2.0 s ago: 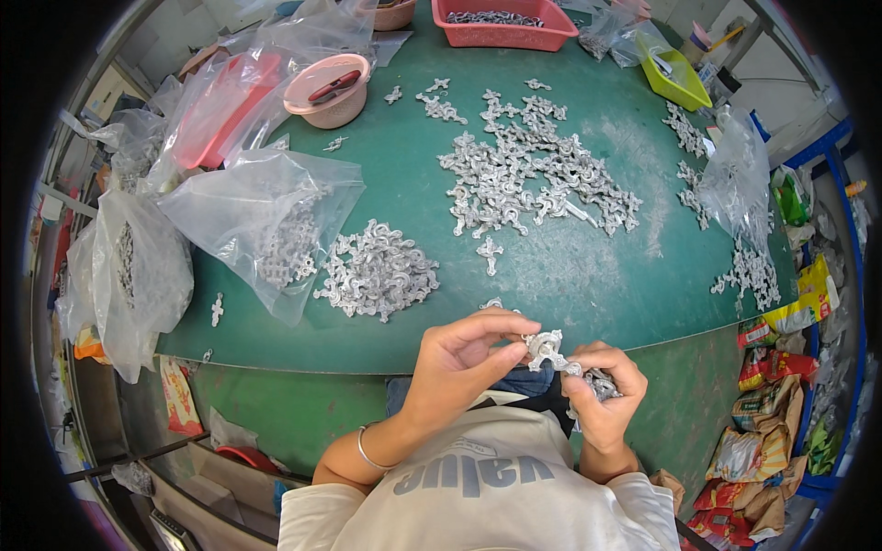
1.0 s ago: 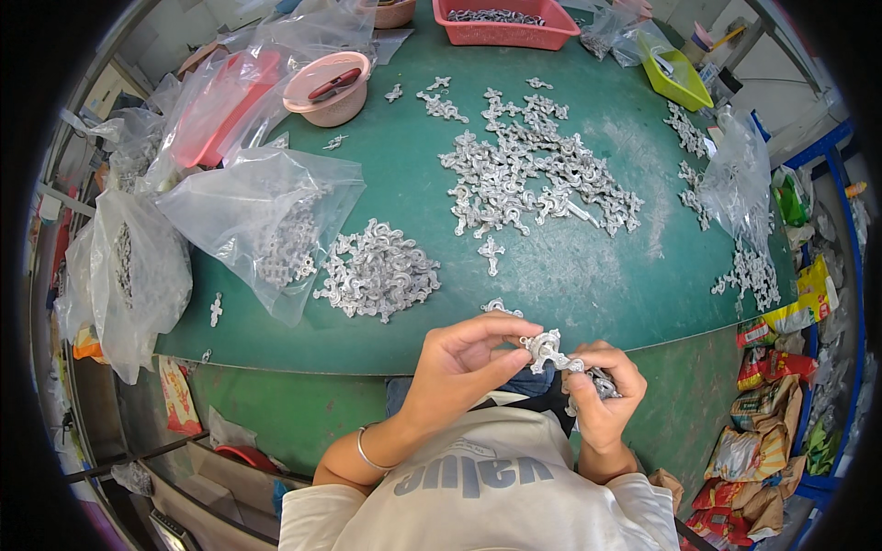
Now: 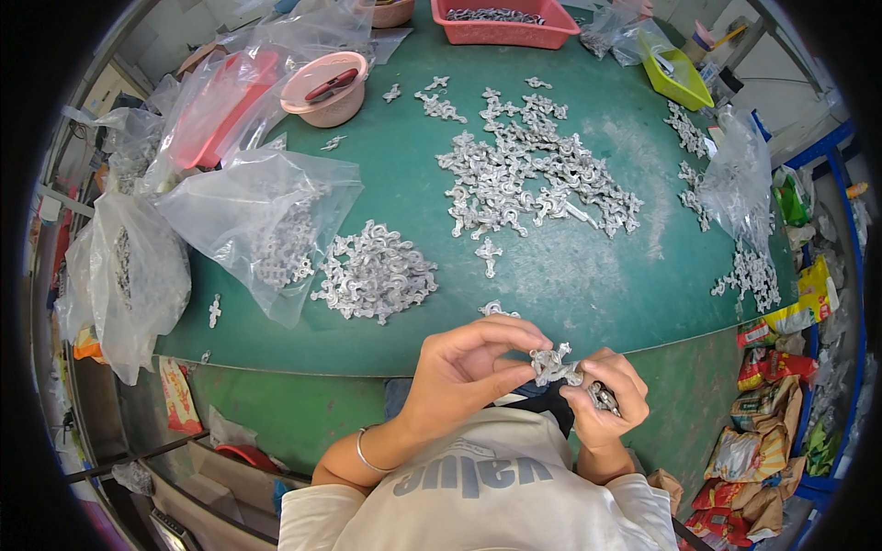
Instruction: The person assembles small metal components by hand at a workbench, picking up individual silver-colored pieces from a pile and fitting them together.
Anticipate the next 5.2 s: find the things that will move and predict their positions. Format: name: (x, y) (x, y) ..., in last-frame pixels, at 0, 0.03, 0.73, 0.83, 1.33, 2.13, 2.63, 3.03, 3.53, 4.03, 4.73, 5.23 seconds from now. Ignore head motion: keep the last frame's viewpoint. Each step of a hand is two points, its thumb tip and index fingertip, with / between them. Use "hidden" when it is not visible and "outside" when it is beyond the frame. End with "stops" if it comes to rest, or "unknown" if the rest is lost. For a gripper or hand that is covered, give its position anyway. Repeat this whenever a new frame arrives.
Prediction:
silver metal cross: (554, 365) (555, 366) (607, 378) (609, 381) (606, 384) (606, 379) (594, 360) (595, 355) (605, 352) (606, 340) (604, 327) (638, 217)
bunch of silver metal crosses: (602, 397) (602, 397) (630, 411) (632, 413) (628, 417) (626, 412) (627, 400) (629, 391) (636, 382) (642, 376) (645, 362) (667, 251)
left hand: (526, 376)/(537, 341) (526, 377)/(538, 342) (580, 384)/(603, 351) (581, 385)/(605, 355) (578, 389)/(601, 356) (580, 387)/(600, 352) (571, 363)/(586, 331) (572, 355)/(585, 321) (582, 354)/(598, 323) (591, 339)/(600, 311) (585, 324)/(592, 303) (551, 302)/(562, 271)
right hand: (554, 383)/(581, 360) (554, 383)/(581, 359) (588, 396)/(620, 383) (590, 400)/(623, 385) (588, 413)/(620, 389) (585, 401)/(614, 383) (586, 390)/(615, 371) (589, 376)/(615, 362) (597, 366)/(619, 352) (602, 364)/(624, 347) (604, 348)/(624, 329) (656, 224)/(653, 226)

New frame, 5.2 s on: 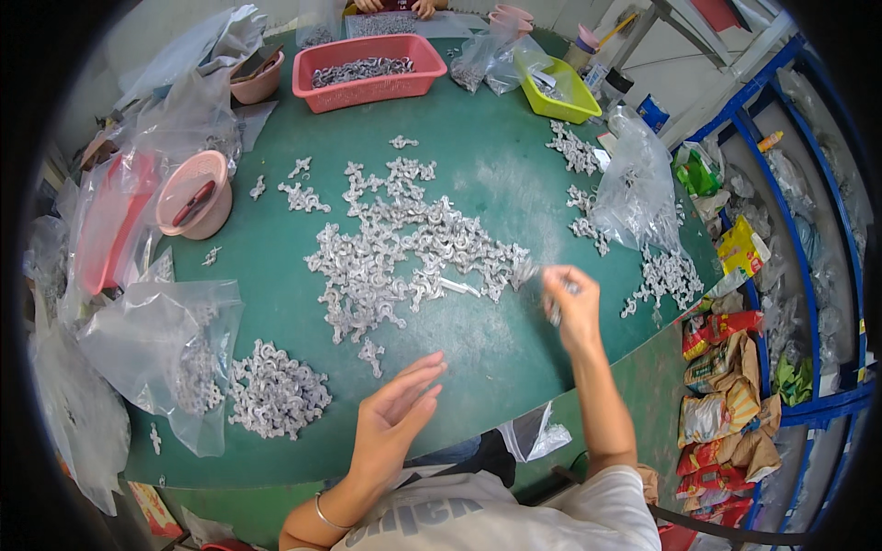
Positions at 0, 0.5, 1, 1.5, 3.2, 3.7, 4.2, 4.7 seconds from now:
silver metal cross: (390, 410) (390, 410) (402, 407) (428, 435) (452, 461) (451, 464) (451, 448) (446, 450)
bunch of silver metal crosses: (562, 300) (510, 356) (449, 413) (493, 448) (520, 466) (519, 466) (507, 456) (502, 458)
left hand: (434, 404)/(440, 370) (373, 403)/(370, 376) (398, 423)/(394, 394) (419, 447)/(407, 415) (444, 476)/(439, 433) (443, 474)/(439, 437) (426, 440)/(438, 439) (420, 438)/(435, 444)
right hand: (546, 276)/(543, 277) (522, 249)/(522, 247) (427, 420)/(424, 397) (454, 445)/(455, 428) (472, 476)/(487, 451) (475, 468)/(488, 450) (488, 431)/(487, 446) (487, 437)/(485, 450)

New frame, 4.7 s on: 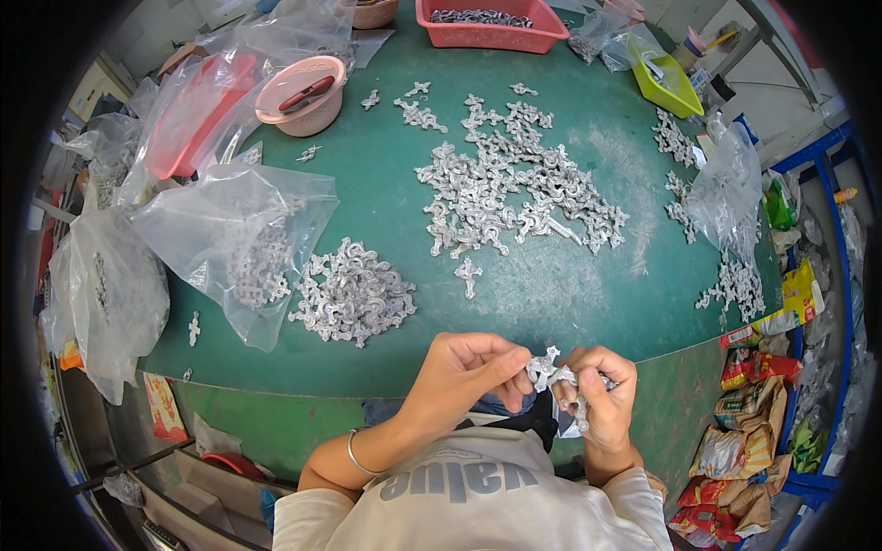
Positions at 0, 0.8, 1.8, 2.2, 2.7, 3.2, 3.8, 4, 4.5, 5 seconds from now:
silver metal cross: (547, 371) (549, 368) (554, 367) (554, 368) (555, 368) (505, 322) (456, 313) stops
silver metal cross: (469, 274) (469, 274) (469, 274) (469, 274) (469, 274) (469, 274) (491, 274) (507, 298) (513, 342) (516, 359)
bunch of silver metal crosses: (590, 397) (587, 400) (585, 402) (584, 402) (584, 402) (582, 332) (526, 293) (561, 323) (576, 354) (573, 373)
left hand: (521, 355)/(528, 368) (517, 351)/(528, 367) (518, 352)/(535, 357) (518, 354)/(537, 357) (519, 353)/(540, 360) (485, 340)/(490, 328) (458, 343)/(462, 322) (476, 339)/(474, 296) (498, 363)/(501, 324) (500, 342)/(499, 363)
right hand: (582, 369)/(573, 386) (581, 373)/(571, 387) (589, 376)/(572, 381) (586, 375)/(570, 379) (585, 377)/(572, 380) (545, 323)/(551, 318) (505, 293)/(512, 285) (529, 309)/(531, 309) (539, 352)/(544, 340) (546, 359)/(549, 370)

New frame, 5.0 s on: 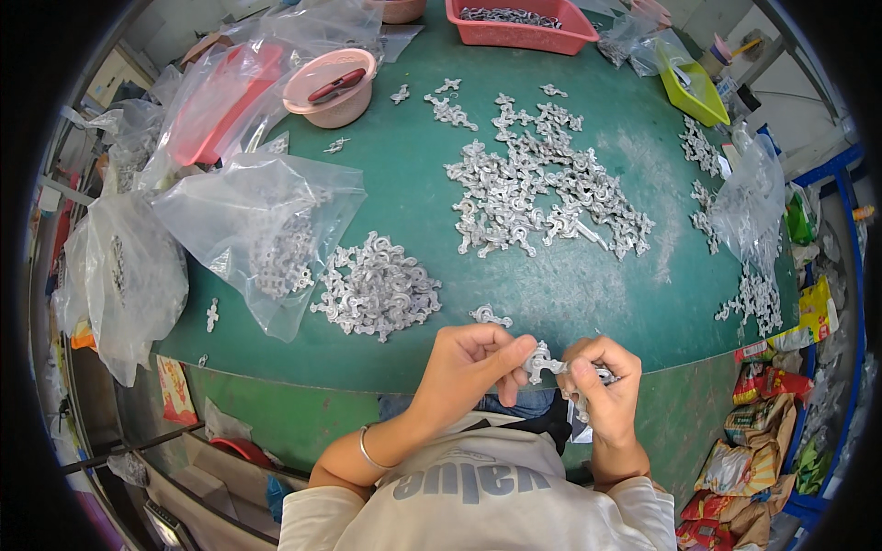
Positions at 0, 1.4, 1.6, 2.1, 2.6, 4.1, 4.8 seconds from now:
silver metal cross: (522, 240) (536, 338) (538, 346) (540, 362) stops
bunch of silver metal crosses: (595, 379) (588, 355) (598, 361) (590, 380) (579, 387) (594, 381) (596, 381)
left hand: (525, 344)/(523, 365) (509, 351)/(523, 322) (511, 359)/(522, 333) (516, 362)/(523, 355) (516, 355)/(528, 353) unknown
right hand: (570, 363)/(572, 374) (557, 339)/(555, 335) (560, 352)/(562, 338) (568, 358)/(565, 370) (571, 347)/(559, 368) (566, 369)/(562, 359) (569, 364)/(563, 356)

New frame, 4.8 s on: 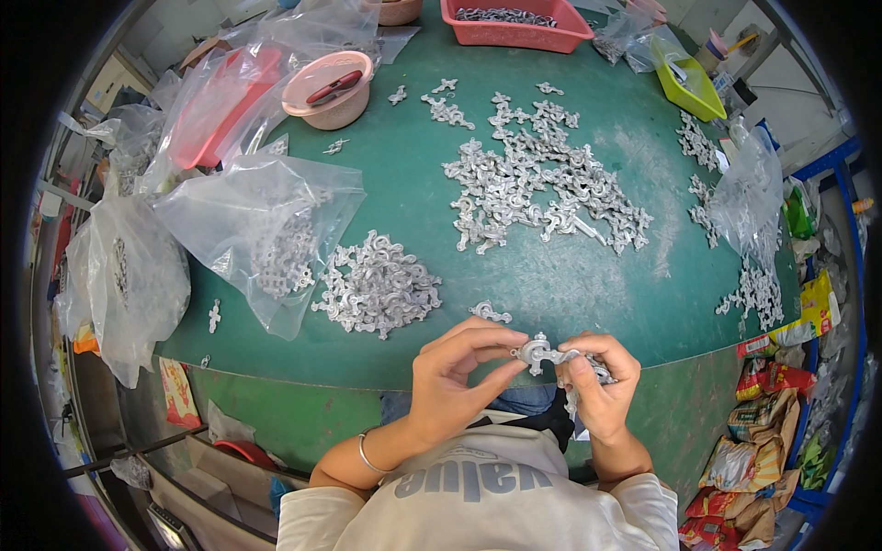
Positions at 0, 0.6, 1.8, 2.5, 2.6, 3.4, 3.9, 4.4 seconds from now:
silver metal cross: (539, 353) (560, 363) (597, 394) (595, 396) (595, 396) (593, 394) hidden hidden
bunch of silver metal crosses: (595, 373) (608, 391) (618, 421) (614, 423) (613, 423) (612, 419) (588, 348) hidden
left hand: (518, 367)/(521, 334) (532, 368)/(550, 341) (576, 405)/(604, 367) (577, 401)/(605, 367) (577, 402)/(605, 367) (577, 397)/(603, 366) (388, 285)/(394, 257) (410, 311)/(424, 287)
right hand: (569, 357)/(562, 349) (564, 397)/(579, 373) (566, 438)/(605, 405) (558, 444)/(600, 404) (557, 443)/(598, 403) (557, 437)/(597, 403) (553, 340)/(562, 335) (515, 239)/(522, 229)

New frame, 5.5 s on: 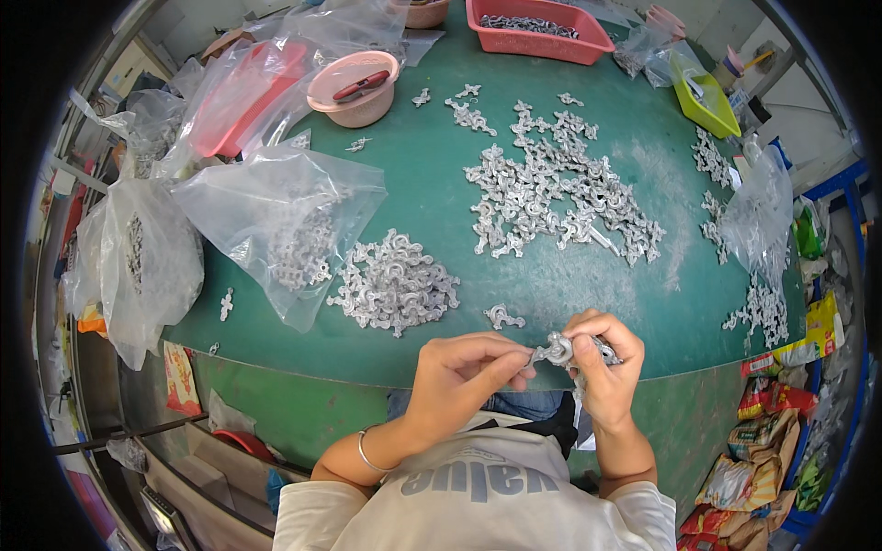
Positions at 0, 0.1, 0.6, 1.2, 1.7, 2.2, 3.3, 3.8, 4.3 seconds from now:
silver metal cross: (555, 351) (556, 353) (557, 358) (560, 364) (582, 357) (576, 380) (588, 403) (587, 407) (589, 411)
bunch of silver metal crosses: (601, 354) (601, 354) (600, 359) (590, 375) (588, 367) hidden hidden hidden hidden
left hand: (520, 363)/(530, 355) (519, 360)/(529, 359) (521, 367)/(532, 369) (526, 371)/(534, 381) (520, 375)/(524, 363) (559, 394)/(577, 364) (559, 424)/(577, 397) (563, 430)/(576, 408) (561, 434)/(577, 408)
right hand: (574, 337)/(564, 338) (574, 337)/(566, 340) (580, 333)/(570, 345) (581, 332)/(571, 354) (606, 313)/(584, 329) (627, 362)/(567, 338) (620, 365)/(591, 381) (613, 367)/(591, 389) (622, 380)/(597, 393)

